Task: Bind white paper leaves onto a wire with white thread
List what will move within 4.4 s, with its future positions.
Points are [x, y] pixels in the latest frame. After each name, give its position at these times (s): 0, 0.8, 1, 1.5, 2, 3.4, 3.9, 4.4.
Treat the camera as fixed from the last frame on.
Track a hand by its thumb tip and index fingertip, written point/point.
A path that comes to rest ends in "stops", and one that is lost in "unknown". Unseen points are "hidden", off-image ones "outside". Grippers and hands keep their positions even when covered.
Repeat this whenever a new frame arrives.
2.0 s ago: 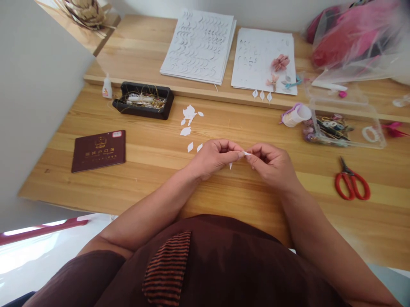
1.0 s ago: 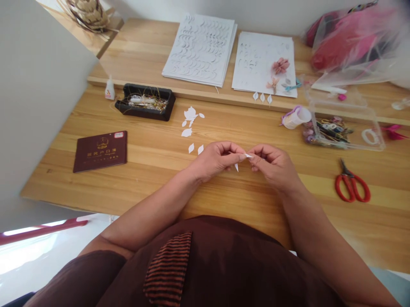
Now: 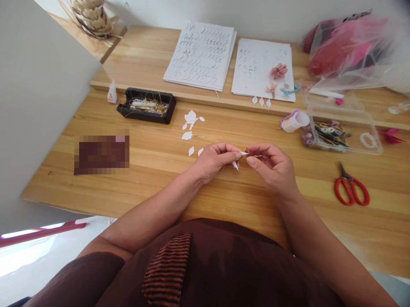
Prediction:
white paper leaves on thin wire: [240, 155] [243, 160] [243, 160] [243, 159] [242, 159] [233, 148] stops
left hand: [244, 154]/[239, 156] [249, 160]/[241, 161] [249, 160]/[242, 161] [248, 159]/[241, 161] [246, 158]/[241, 159] [239, 144]/[232, 147] stops
right hand: [246, 159]/[248, 152] [248, 160]/[249, 156] [248, 159]/[248, 156] [247, 159]/[247, 156] [246, 158]/[247, 156] [237, 167]/[237, 153] [235, 169]/[237, 165] [240, 166]/[242, 160]

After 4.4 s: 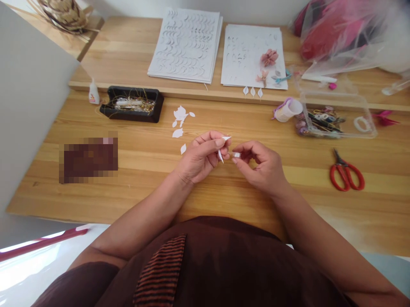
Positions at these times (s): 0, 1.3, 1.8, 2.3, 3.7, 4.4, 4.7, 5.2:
white paper leaves on thin wire: [222, 144] [212, 134] [213, 134] [227, 149] [223, 142] stops
small bobbin of white thread: [236, 155] [239, 150] [242, 147] [246, 147] [259, 141] [260, 139] [258, 141] [266, 142]
left hand: [230, 140]/[220, 144] [217, 127]/[212, 132] [217, 127]/[210, 133] [233, 146]/[226, 148] [229, 138]/[219, 141] stops
right hand: [233, 160]/[234, 155] [238, 155]/[240, 152] [244, 151]/[245, 148] [248, 150]/[248, 148] [259, 145]/[261, 141] [263, 145]/[262, 140] [258, 146]/[257, 137] [264, 146]/[266, 131]

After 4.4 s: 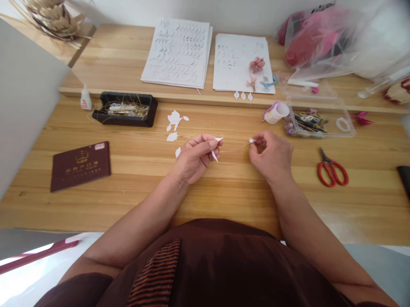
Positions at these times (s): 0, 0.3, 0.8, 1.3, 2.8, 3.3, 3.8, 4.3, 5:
white paper leaves on thin wire: [215, 145] [216, 145] [214, 143] [226, 151] [228, 156] [226, 153] [223, 151] [230, 160] [226, 154]
left hand: [221, 141]/[212, 145] [222, 141]/[213, 144] [220, 140]/[212, 143] [230, 147]/[222, 149] [232, 156]/[228, 158] [231, 152]/[226, 154] [228, 150]/[222, 153] [232, 162]/[228, 161] [230, 155]/[224, 155]
right hand: [255, 146]/[254, 141] [251, 147]/[250, 139] [256, 147]/[257, 132] [239, 153]/[241, 138] [230, 151]/[230, 151] [229, 153]/[233, 153] [233, 157]/[230, 160] [234, 152]/[234, 153] [232, 159]/[231, 163]

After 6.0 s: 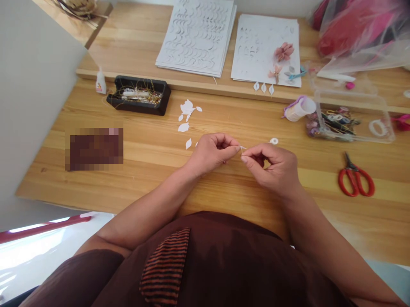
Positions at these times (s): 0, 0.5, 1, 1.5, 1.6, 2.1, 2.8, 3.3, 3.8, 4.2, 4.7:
white paper leaves on thin wire: [239, 149] [245, 159] [238, 147] [244, 157] [243, 158] [237, 145] [245, 156] [240, 150] [243, 157] stops
left hand: [243, 149]/[237, 150] [248, 159]/[243, 159] [242, 148]/[237, 149] [246, 158]/[241, 159] [247, 159]/[242, 159] [242, 146]/[236, 147] [248, 157]/[242, 157] [243, 150]/[237, 152] [245, 159]/[240, 159] [245, 158]/[241, 158] [247, 156]/[242, 156]
right hand: [245, 158]/[245, 161] [248, 149]/[249, 151] [243, 158]/[243, 162] [250, 150]/[250, 152] [249, 149]/[250, 151] [241, 158]/[241, 161] [249, 148]/[250, 151] [245, 157]/[245, 160] [248, 151]/[249, 154] [252, 150]/[252, 154] [248, 149]/[250, 152]

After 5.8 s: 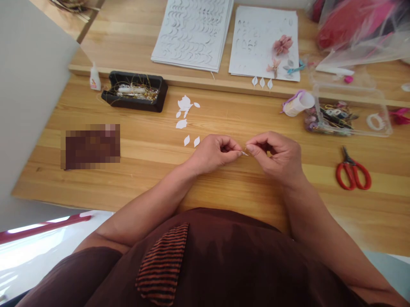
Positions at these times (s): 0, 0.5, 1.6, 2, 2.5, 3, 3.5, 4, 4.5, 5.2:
white paper leaves on thin wire: [242, 153] [236, 141] [236, 143] [241, 151] [244, 149] [241, 145] [240, 145] [237, 144] [237, 148] [241, 148]
left hand: [244, 154]/[239, 155] [241, 141]/[236, 143] [238, 143]/[235, 144] [240, 151]/[239, 153] [249, 151]/[243, 150] [250, 147]/[240, 146] [248, 147]/[237, 145] [241, 143]/[236, 144] [239, 149]/[235, 149] [244, 149]/[239, 150]
right hand: [248, 146]/[248, 148] [240, 152]/[240, 154] [239, 154]/[239, 157] [246, 148]/[246, 152] [243, 144]/[248, 146] [239, 148]/[244, 151] [240, 148]/[242, 151] [239, 150]/[240, 151] [246, 147]/[243, 149] [242, 147]/[243, 149]

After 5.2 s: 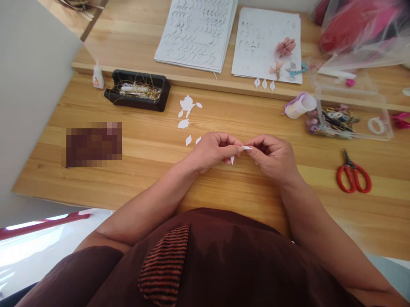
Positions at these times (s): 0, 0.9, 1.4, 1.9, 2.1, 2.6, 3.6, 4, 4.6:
left hand: [245, 150]/[241, 151] [241, 155]/[238, 155] [243, 150]/[239, 150] [240, 143]/[235, 145] [240, 147]/[236, 148] [243, 156]/[239, 157] [239, 150]/[236, 150] [244, 155]/[240, 155] [238, 150]/[236, 150]

